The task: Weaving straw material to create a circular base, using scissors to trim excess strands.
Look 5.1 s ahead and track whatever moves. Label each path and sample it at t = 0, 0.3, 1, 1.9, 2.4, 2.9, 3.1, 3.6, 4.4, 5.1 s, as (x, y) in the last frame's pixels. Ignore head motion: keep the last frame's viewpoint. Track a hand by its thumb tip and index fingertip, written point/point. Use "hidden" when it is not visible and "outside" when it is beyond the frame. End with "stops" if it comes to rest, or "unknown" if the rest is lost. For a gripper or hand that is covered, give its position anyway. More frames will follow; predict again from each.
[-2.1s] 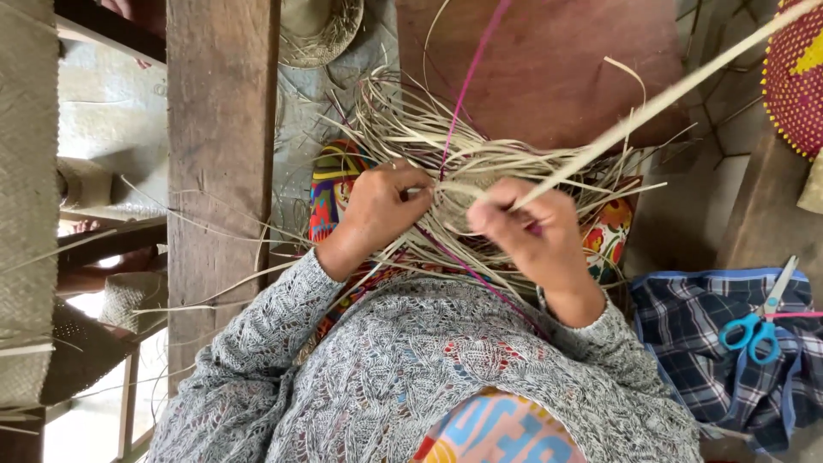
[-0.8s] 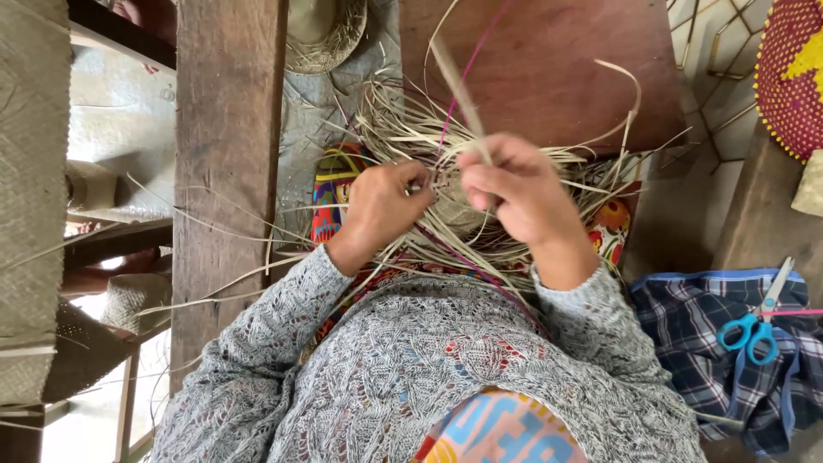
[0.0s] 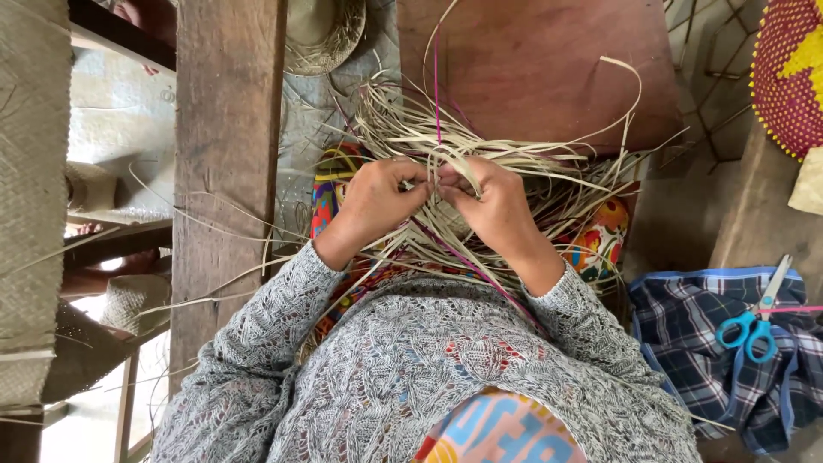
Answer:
left hand: (430, 185)/(436, 179) (429, 191)/(433, 185) (426, 191)/(424, 191) (431, 187)/(425, 187) (431, 178)/(434, 176) (430, 173)/(430, 182) (434, 177)/(424, 190) (428, 178)/(426, 183) (429, 183)/(432, 189) (433, 174)/(422, 193)
right hand: (438, 185)/(438, 169) (436, 186)/(437, 170) (444, 175)/(434, 177) (437, 168)/(436, 158) (443, 206)/(448, 207) (444, 194)/(448, 188) (438, 191)/(447, 189) (451, 191)/(458, 192) (446, 167)/(454, 175) (437, 186)/(447, 186)

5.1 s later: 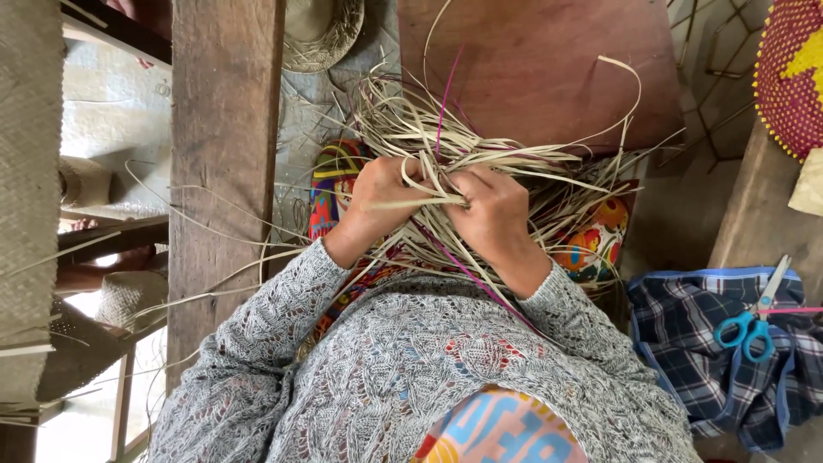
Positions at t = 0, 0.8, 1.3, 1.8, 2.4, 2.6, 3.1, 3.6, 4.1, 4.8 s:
left hand: (434, 172)/(422, 192) (441, 191)/(438, 193) (443, 188)/(441, 184) (432, 177)/(425, 183) (432, 176)/(425, 168) (422, 178)/(415, 174) (398, 194)/(397, 188) stops
right hand: (438, 185)/(447, 184) (451, 163)/(469, 166) (444, 225)/(449, 223) (589, 128)/(622, 40) (469, 185)/(459, 183) (470, 190)/(461, 190) (451, 177)/(423, 142) (450, 184)/(394, 134) (443, 181)/(400, 139) (443, 189)/(395, 153)

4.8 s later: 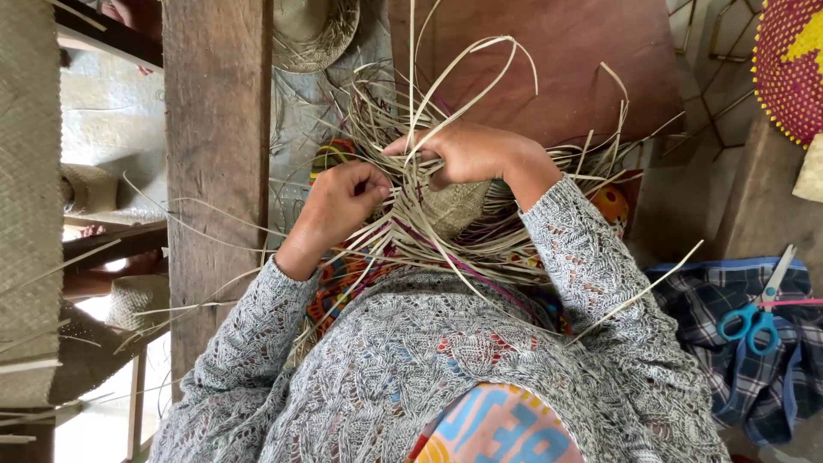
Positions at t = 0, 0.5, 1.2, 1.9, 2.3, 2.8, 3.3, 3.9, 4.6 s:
left hand: (387, 191)/(389, 189) (376, 197)/(377, 196) (344, 207)/(339, 189) (398, 190)/(393, 190) (397, 188)/(393, 190) (397, 189)/(396, 186) (400, 194)/(396, 190) (399, 194)/(393, 193) (428, 184)/(423, 172)
right hand: (437, 188)/(387, 153) (437, 189)/(401, 158) (444, 190)/(410, 160) (465, 177)/(393, 151) (455, 184)/(396, 154) (468, 178)/(400, 157) (453, 184)/(396, 161) (440, 192)/(390, 158) (447, 170)/(421, 134)

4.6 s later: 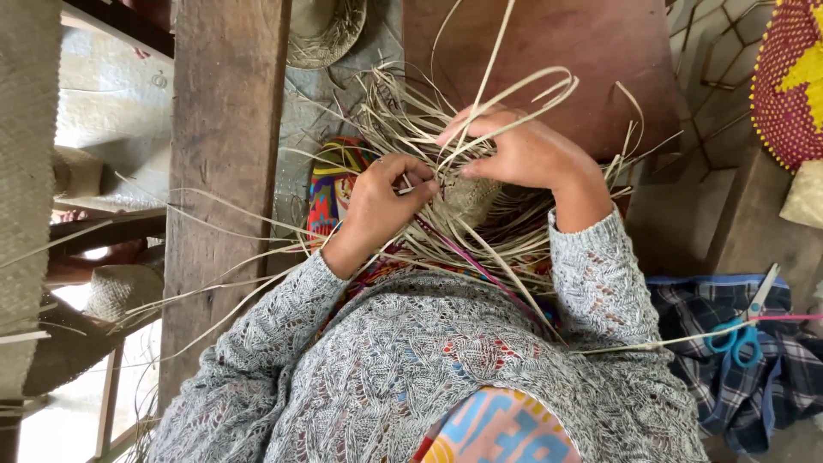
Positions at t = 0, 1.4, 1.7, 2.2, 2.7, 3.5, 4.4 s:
partly woven straw base with loose strands: (460, 199) (456, 207) (457, 205) (464, 214) (449, 205) (445, 205) (441, 209)
left hand: (435, 185)/(430, 173) (430, 186)/(417, 165) (430, 179)/(410, 152) (422, 172)/(411, 155) (421, 198)/(427, 186) (407, 186)/(408, 189) (414, 201)/(413, 201)
right hand: (458, 172)/(433, 135) (435, 169)/(446, 173) (425, 167)/(447, 174) (387, 164)/(393, 163) (441, 182)/(446, 178) (429, 194)/(441, 191) (420, 189)/(418, 183)

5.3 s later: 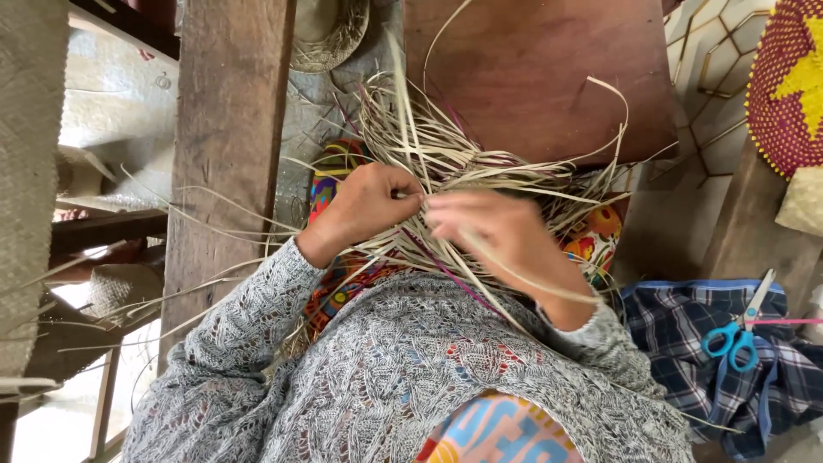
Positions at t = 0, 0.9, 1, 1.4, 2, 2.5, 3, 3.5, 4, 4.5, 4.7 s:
left hand: (420, 195)/(428, 196) (428, 197)/(428, 194) (428, 198)/(428, 191) (427, 201)/(431, 194) (432, 197)/(426, 198) (429, 193)/(418, 199) (430, 193)/(432, 192) (431, 198)/(434, 193) (436, 212)/(434, 200) (425, 201)/(412, 204) (424, 200)/(417, 201)
right hand: (445, 227)/(435, 222) (483, 164)/(486, 156) (482, 165)/(490, 153) (425, 192)/(435, 181) (445, 241)/(449, 240) (441, 235)/(456, 244) (443, 212)/(449, 209) (440, 219)/(437, 225) (450, 180)/(446, 177) (484, 169)/(487, 166) (466, 167)/(472, 160)

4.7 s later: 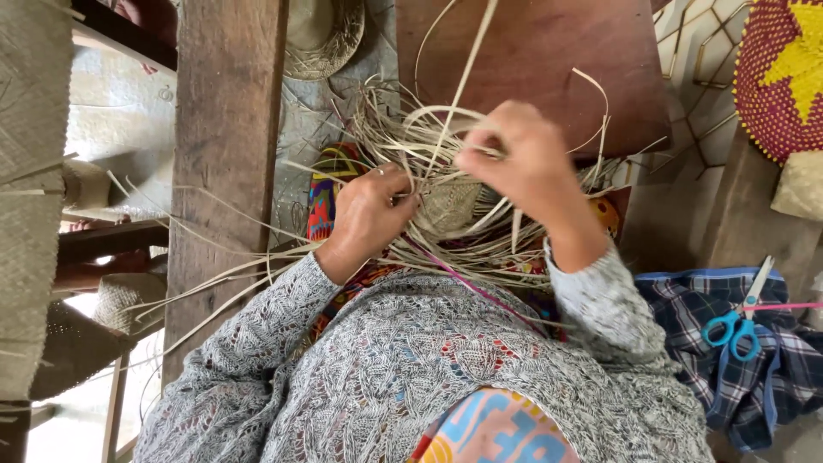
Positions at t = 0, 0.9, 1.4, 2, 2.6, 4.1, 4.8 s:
left hand: (418, 199)/(410, 199) (424, 189)/(415, 193) (424, 191)/(412, 196) (423, 211)/(408, 207) (421, 200)/(407, 201) (426, 192)/(411, 180) (431, 197)/(405, 172)
right hand: (455, 163)/(461, 157) (427, 232)/(438, 234) (425, 207)/(432, 230) (439, 181)/(432, 179) (437, 194)/(450, 194) (437, 156)/(435, 155) (416, 167)/(421, 165)

